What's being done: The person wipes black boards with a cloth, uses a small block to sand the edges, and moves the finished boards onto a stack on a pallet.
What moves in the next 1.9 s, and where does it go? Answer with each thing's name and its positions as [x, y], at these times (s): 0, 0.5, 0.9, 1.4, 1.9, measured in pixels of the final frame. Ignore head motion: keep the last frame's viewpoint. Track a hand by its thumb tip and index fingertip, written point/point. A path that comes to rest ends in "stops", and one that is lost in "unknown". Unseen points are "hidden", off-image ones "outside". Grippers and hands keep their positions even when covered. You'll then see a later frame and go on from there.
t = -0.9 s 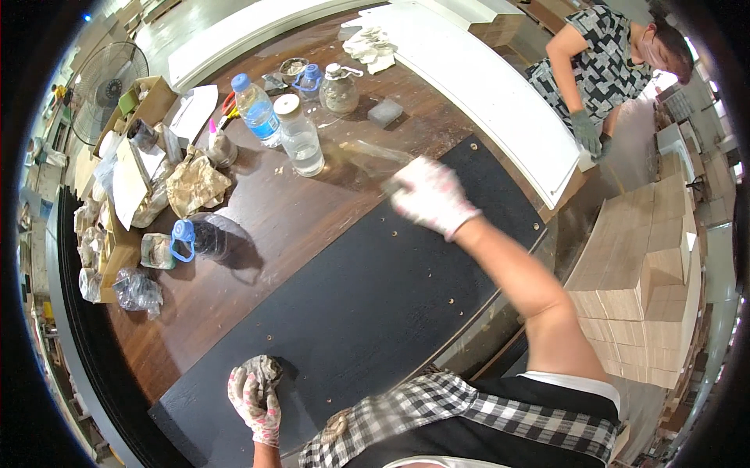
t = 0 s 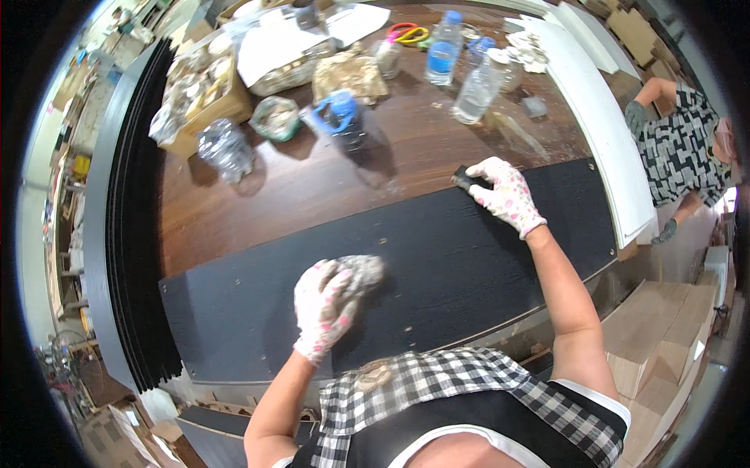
crumpled gray cloth: [359, 275] [264, 325] [254, 327] [160, 266] [181, 261]
small dark sanding block: [468, 179] [235, 250] [153, 282] [298, 216] [424, 245]
left hand: [349, 300]/[348, 275] [266, 349]/[252, 326] [259, 347]/[243, 322] [164, 275]/[161, 270] [180, 271]/[175, 259]
right hand: [475, 188]/[473, 174] [245, 257]/[237, 244] [158, 283]/[157, 275] [305, 222]/[302, 204] [430, 255]/[431, 236]

